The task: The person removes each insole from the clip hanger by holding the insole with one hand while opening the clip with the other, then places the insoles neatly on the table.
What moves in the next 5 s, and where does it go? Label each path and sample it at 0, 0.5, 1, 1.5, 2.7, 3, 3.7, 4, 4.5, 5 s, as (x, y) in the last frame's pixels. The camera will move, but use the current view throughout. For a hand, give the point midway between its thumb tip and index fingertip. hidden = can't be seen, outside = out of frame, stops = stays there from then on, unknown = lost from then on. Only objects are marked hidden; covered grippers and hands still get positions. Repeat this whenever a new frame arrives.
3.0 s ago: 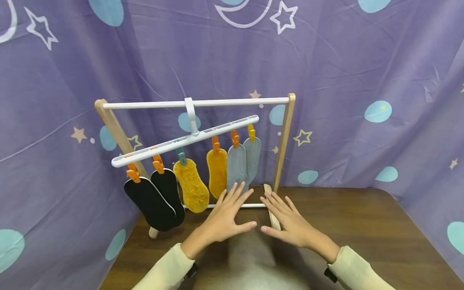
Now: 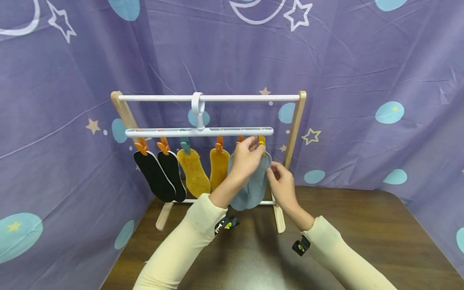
gray-blue insole: (260, 180) (268, 186) (279, 187) (287, 189) (286, 187) (285, 186) (280, 188) (277, 190) stops
white clip hanger: (201, 132) (204, 133) (216, 133) stops
yellow clip: (262, 142) (269, 148) (282, 149) (285, 148) (285, 149) (284, 148) (281, 151) stops
left hand: (256, 140) (262, 142) (275, 144) (277, 142) (278, 143) (277, 143) stops
right hand: (262, 166) (272, 169) (284, 170) (290, 170) (290, 178) (289, 181) (284, 184) (282, 186) stops

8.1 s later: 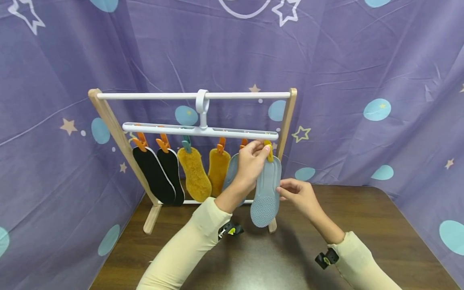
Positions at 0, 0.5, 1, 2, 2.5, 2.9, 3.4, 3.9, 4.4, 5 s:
gray-blue insole: (267, 191) (268, 191) (268, 192) (269, 192) (270, 192) (273, 194) (273, 194) (275, 195) stops
right hand: (272, 188) (273, 188) (273, 188) (274, 188) (274, 188) (277, 190) (278, 190) stops

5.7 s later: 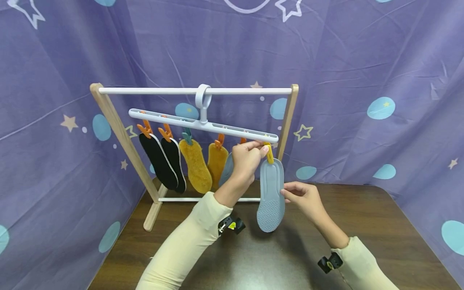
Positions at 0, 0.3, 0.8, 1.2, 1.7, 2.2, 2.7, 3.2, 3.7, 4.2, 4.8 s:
gray-blue insole: (271, 195) (271, 196) (273, 196) (273, 197) (274, 196) (276, 196) (281, 196) (286, 195) (289, 196) stops
right hand: (275, 190) (275, 190) (276, 190) (277, 191) (277, 190) (280, 190) (285, 190) (290, 189) (294, 189) stops

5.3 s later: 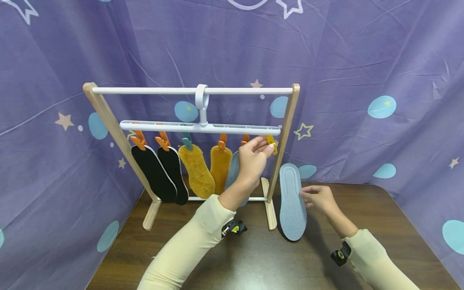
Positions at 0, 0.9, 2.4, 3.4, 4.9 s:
gray-blue insole: (292, 202) (293, 206) (291, 211) (290, 213) (290, 216)
right hand: (295, 193) (296, 197) (293, 202) (293, 205) (291, 207)

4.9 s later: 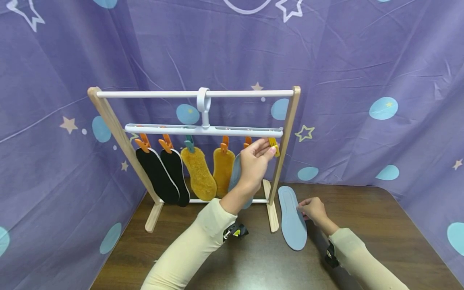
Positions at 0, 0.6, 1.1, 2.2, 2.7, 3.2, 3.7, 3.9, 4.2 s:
left hand: (268, 143) (268, 142) (269, 140) (257, 145) (242, 145) (242, 143) (244, 141) stops

